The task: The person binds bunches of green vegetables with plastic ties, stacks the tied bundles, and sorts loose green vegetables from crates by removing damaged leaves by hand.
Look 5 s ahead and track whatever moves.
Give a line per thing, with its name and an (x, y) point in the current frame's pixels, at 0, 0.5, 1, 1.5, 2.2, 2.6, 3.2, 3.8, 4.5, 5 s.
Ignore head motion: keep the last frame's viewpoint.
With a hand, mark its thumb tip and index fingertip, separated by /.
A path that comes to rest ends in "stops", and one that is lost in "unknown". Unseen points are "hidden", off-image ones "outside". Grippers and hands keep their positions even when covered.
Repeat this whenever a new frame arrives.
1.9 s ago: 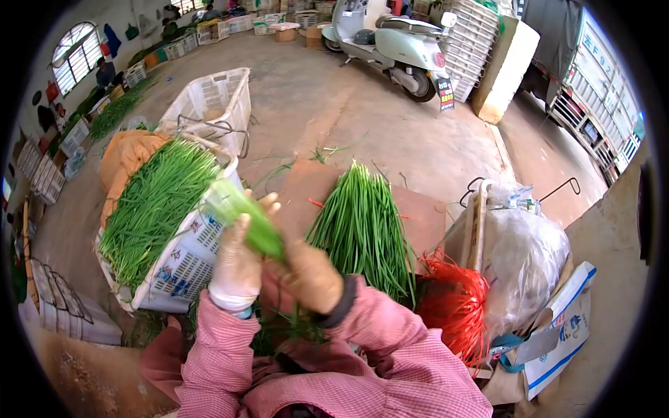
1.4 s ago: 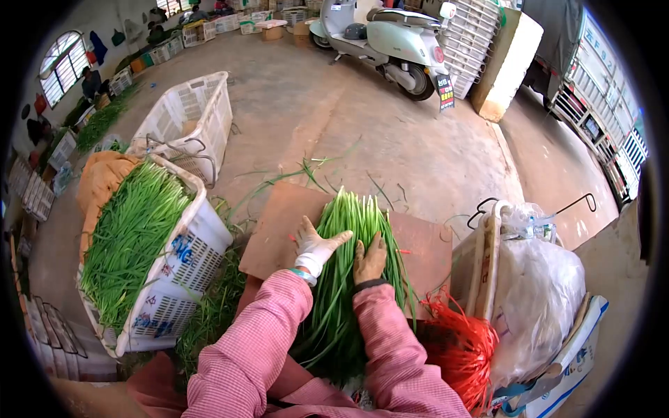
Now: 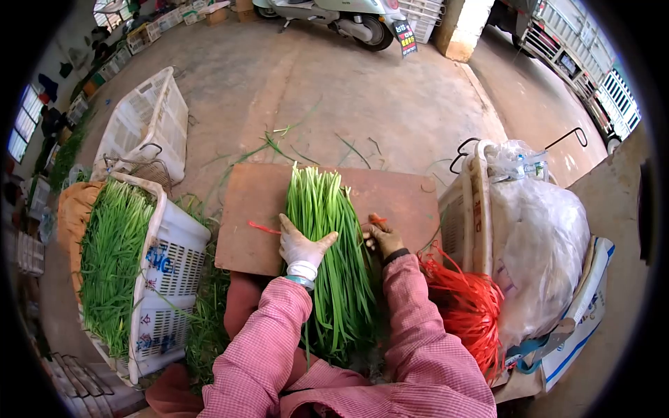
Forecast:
large bundle of green chives: (332, 256) (328, 251) (328, 251) (328, 258) (325, 259) (324, 271) (341, 260) (361, 283) (355, 239) (269, 203)
red plastic tie: (376, 220) (380, 204) (367, 198) (290, 219) hidden hidden (346, 230) (317, 256) (291, 244) (236, 235)
left hand: (333, 236)/(279, 215) (269, 227)/(256, 226) (275, 221)/(270, 222) (291, 218)/(289, 218) (289, 225)/(292, 219) (308, 228)/(306, 227) (346, 240)/(302, 214) (329, 268)/(346, 262) (303, 239)/(329, 239) (305, 289)/(307, 275)
right hand: (370, 225)/(368, 220) (378, 200)/(375, 196) (365, 202)/(360, 201) (296, 233)/(291, 232) (291, 224)/(295, 227) (303, 230)/(301, 220) (357, 235)/(354, 227) (321, 240)/(322, 241) (290, 229)/(303, 222) (236, 222)/(233, 221)

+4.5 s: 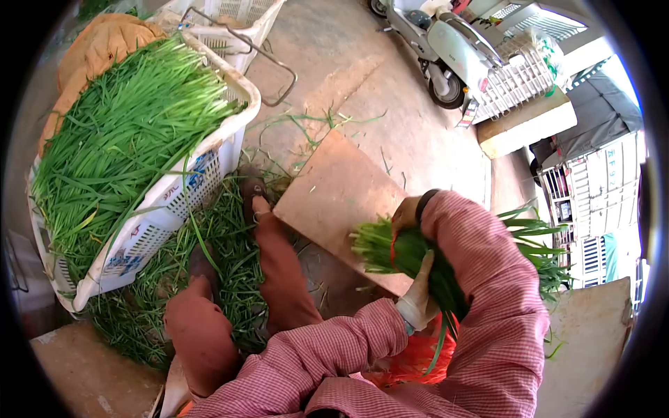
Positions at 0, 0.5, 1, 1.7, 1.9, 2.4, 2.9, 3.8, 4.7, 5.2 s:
large bundle of green chives: (437, 266) (387, 206) (373, 223) (379, 216) (363, 223) (365, 225) (366, 227) (382, 218) (362, 204) (380, 191)
red plastic tie: (394, 249) (354, 217) (339, 239) (349, 218) (338, 229) (339, 236) (340, 237) (371, 220) (357, 162) (379, 241)
left hand: (429, 255)/(446, 263) (383, 288)/(377, 275) (327, 262)/(333, 201) (331, 253)/(331, 216) (331, 255)/(334, 214) (330, 255)/(335, 214) (331, 257)/(334, 213) (341, 236)/(345, 206) (317, 219)/(312, 223) (374, 237)/(359, 229)
right hand: (390, 234)/(392, 232) (356, 205)/(350, 201) (340, 250)/(333, 253) (358, 172)/(346, 181) (423, 177)/(410, 175) (356, 222)/(355, 204) (429, 245)/(429, 238) (363, 225)/(359, 219) (352, 163)/(341, 171) (398, 250)/(411, 221)

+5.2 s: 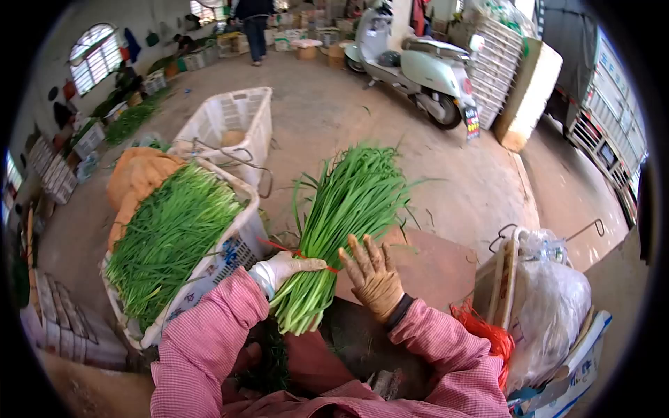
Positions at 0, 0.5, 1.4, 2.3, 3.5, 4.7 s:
large bundle of green chives: (334, 232) (183, 349) (228, 397) (212, 398) outside hidden
red plastic tie: (326, 268) (179, 359) (225, 403) (214, 408) outside hidden
left hand: (321, 265)/(321, 265) outside/(131, 328) outside/(222, 396) outside/(181, 407) unknown
right hand: (357, 273)/(344, 245) outside/(136, 357) (211, 383)/(212, 377) outside unknown

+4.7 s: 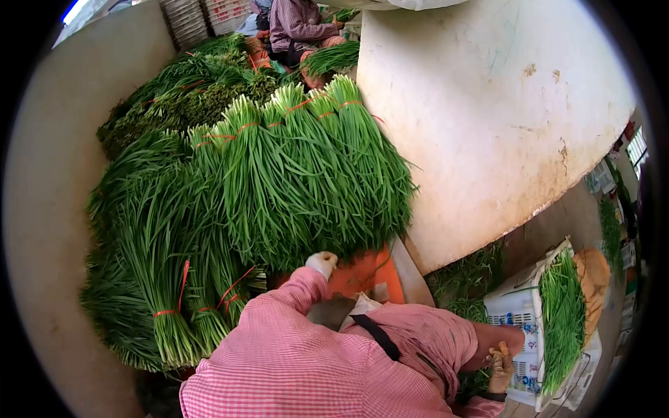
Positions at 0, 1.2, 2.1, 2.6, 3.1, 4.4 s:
left hand: (336, 258)/(337, 259) (454, 396)/(454, 398) (456, 382)/(458, 382) (464, 379)/(467, 378) (529, 350)/(534, 349) (527, 284)/(529, 266)
right hand: (500, 353)/(504, 343) outside outside outside (524, 411)/(529, 408) (557, 269)/(563, 260)

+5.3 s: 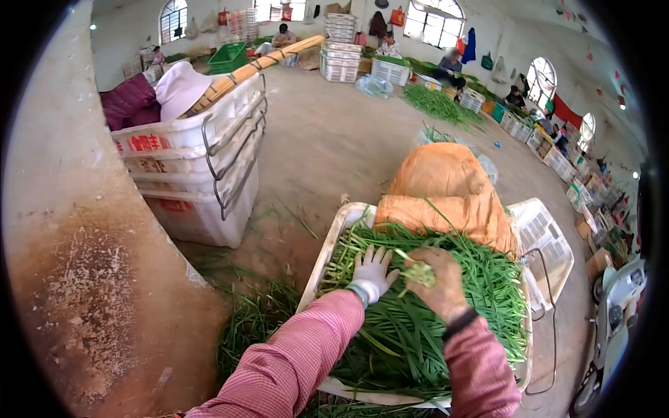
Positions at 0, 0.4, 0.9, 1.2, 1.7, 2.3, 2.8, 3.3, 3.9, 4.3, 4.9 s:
loose bunch of green chives: (420, 277) hidden hidden outside outside outside outside outside outside outside outside
left hand: (394, 272)/(388, 250) (341, 250)/(361, 237) outside outside unknown

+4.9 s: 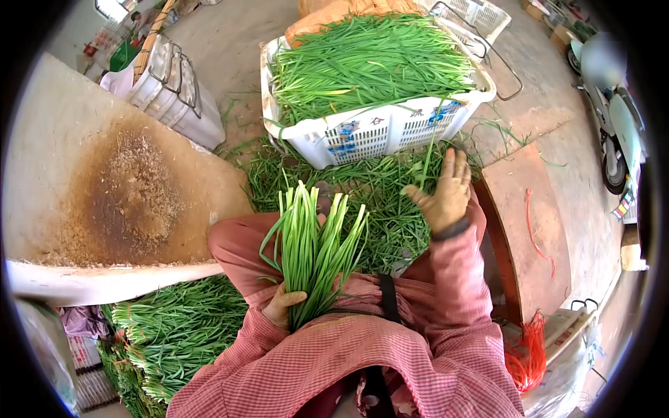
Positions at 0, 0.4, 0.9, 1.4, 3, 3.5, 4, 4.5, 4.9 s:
loose bunch of green chives: (311, 259) (314, 259) (314, 259) (332, 256) (333, 255) (326, 259) (338, 255) (334, 263) (335, 259)
left hand: (307, 295)/(323, 269) (306, 296)/(323, 272) (308, 298)/(323, 275) (322, 303)/(324, 282) (327, 312)/(335, 288) (309, 293)/(325, 282) (327, 302)/(334, 284) (339, 283)/(361, 255) (340, 279)/(363, 250)
right hand: (411, 189)/(451, 151) (372, 218)/(372, 208) (376, 208)/(374, 194) (408, 142)/(411, 134) (446, 181)/(468, 164) (379, 241)/(372, 238) (377, 256)/(349, 221) (347, 232)/(321, 204) (435, 120)/(431, 114)

